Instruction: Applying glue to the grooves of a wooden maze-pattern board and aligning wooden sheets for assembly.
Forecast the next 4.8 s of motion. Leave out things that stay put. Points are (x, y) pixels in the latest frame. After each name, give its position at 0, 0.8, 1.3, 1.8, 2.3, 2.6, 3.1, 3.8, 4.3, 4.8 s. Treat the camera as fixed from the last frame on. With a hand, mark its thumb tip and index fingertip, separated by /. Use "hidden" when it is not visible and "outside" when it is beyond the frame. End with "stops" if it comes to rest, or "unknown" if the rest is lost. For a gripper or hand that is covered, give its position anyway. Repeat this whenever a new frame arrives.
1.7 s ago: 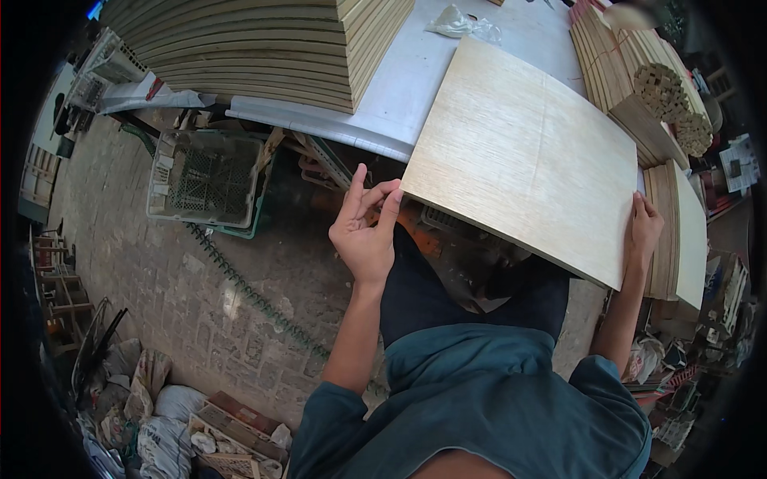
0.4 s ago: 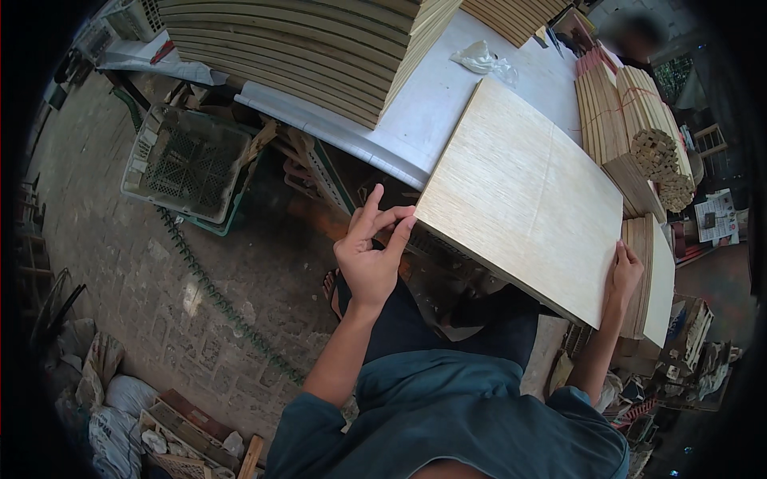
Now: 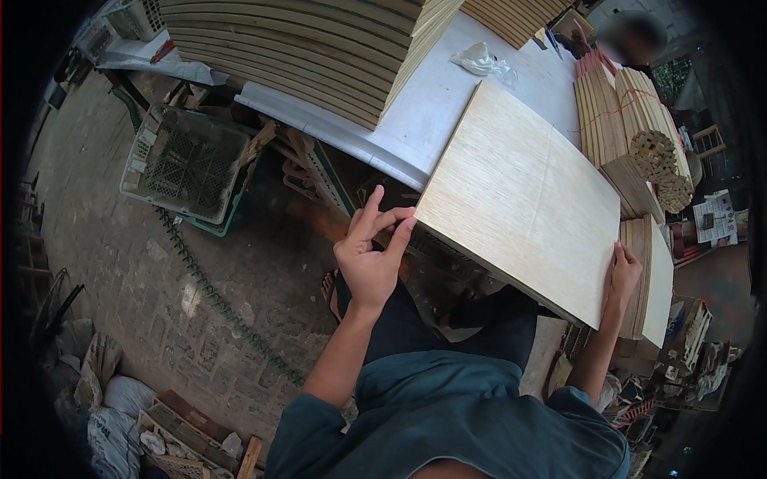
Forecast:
light plywood sheet: (529, 199) (528, 199) (526, 202) (529, 212) (531, 216) (532, 216) (532, 216) (548, 226) stops
left hand: (407, 222)/(380, 187) (407, 222)/(379, 185) (404, 217)/(377, 186) (390, 213)/(364, 180) (386, 209)/(361, 177) (383, 207)/(358, 176) (383, 208)/(359, 177) (374, 206)/(351, 171) (362, 200)/(341, 162) (362, 198)/(339, 161)
right hand: (618, 243)/(617, 243) (616, 243)/(614, 243) (615, 243)/(615, 243) (607, 239)/(607, 238) (602, 240)/(601, 239) (600, 240)/(599, 239) (599, 241)/(598, 240) (600, 307)/(597, 301) (573, 327)/(577, 321) (571, 326)/(577, 321)

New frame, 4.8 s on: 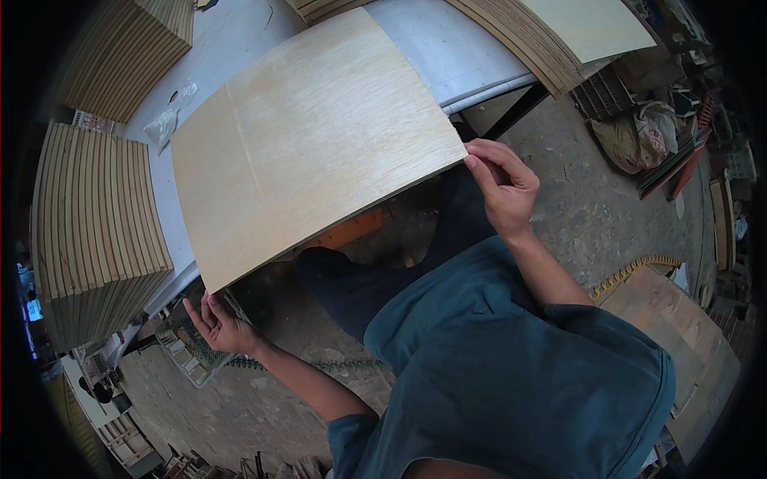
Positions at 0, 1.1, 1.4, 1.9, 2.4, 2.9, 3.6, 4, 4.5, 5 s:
light plywood sheet: (300, 139) (302, 141) (302, 140) (294, 146) (277, 155) (274, 153) (219, 208) (213, 216) (208, 216) (206, 219)
left hand: (209, 298)/(186, 298) (211, 301)/(190, 302) (212, 299)/(201, 293) (219, 294)/(212, 287) (224, 286)/(218, 282) (226, 282)/(218, 277) (232, 282)/(234, 264) (231, 280)/(230, 266) stops
right hand: (471, 159)/(470, 147) (466, 165)/(467, 152) (467, 163)/(469, 147) (474, 160)/(473, 147) (481, 144)/(478, 132) (482, 138)/(479, 125) (274, 292)/(226, 288) (258, 258)/(218, 277) stops

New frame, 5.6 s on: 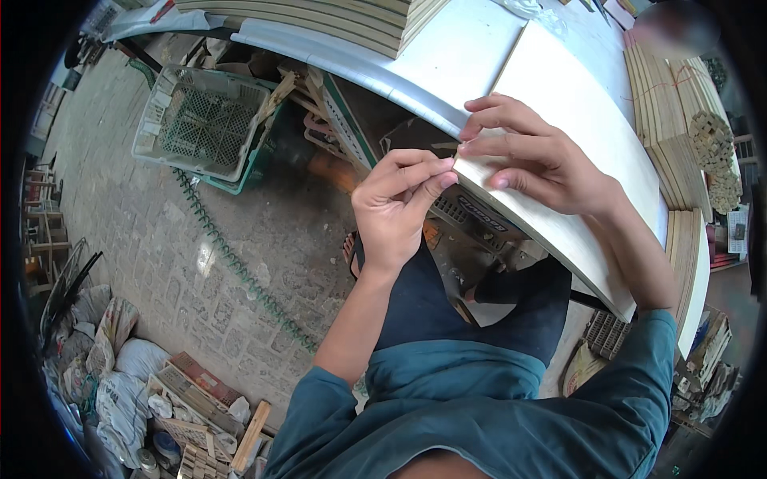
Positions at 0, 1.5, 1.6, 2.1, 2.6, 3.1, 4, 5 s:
light plywood sheet: (570, 146) (570, 166) (566, 166) (599, 202) (595, 201) (591, 201) (600, 200) (587, 186)
left hand: (451, 180)/(448, 160) (418, 155)/(416, 142) (411, 151)/(412, 137) (378, 136)/(384, 116) (360, 133)/(366, 112) (354, 134)/(359, 115) (375, 143)/(380, 125) (390, 157)/(385, 135)
right hand: (493, 187)/(466, 153) (561, 235)/(572, 207) (594, 273)/(607, 247) (608, 316)/(630, 303) (610, 310)/(627, 303) (610, 308)/(626, 302) (614, 311)/(622, 301) (612, 316)/(620, 304)

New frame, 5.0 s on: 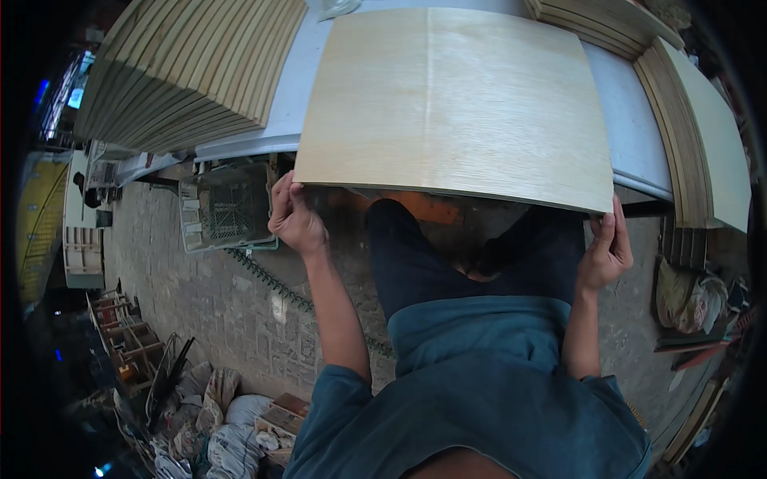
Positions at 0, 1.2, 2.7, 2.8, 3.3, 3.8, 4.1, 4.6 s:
light plywood sheet: (455, 103) (448, 107) (481, 108) (475, 102) (458, 101) (477, 101) (455, 122) (452, 94)
left hand: (296, 185)/(291, 173) (296, 171)/(297, 169) (282, 108)/(283, 108) (279, 108)/(281, 109) (271, 111)/(271, 110) (282, 96)/(283, 100) (305, 67)/(310, 70) (318, 76)/(320, 76)
right hand: (609, 215)/(614, 197) (620, 199)/(616, 190) (593, 179)/(603, 162) (591, 178)/(601, 158) (588, 180)/(596, 158) (595, 184)/(604, 158) (631, 141)/(628, 126) (590, 98)/(594, 105)

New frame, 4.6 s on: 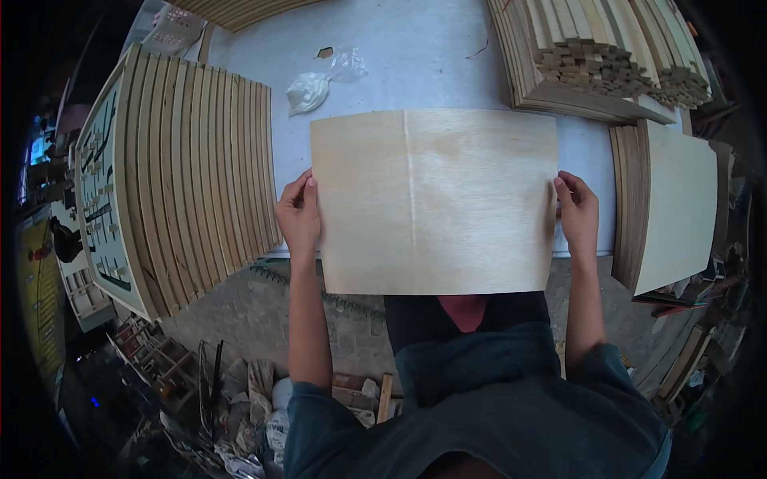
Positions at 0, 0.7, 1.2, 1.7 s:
light plywood sheet: (434, 201) (411, 192) stops
left hand: (314, 181)/(313, 172) (310, 198)/(299, 183) (373, 343)/(383, 333) (374, 342)/(401, 320)
right hand: (557, 182)/(562, 176) (478, 156)/(481, 134) (435, 146)/(436, 129) (437, 147)/(438, 133)

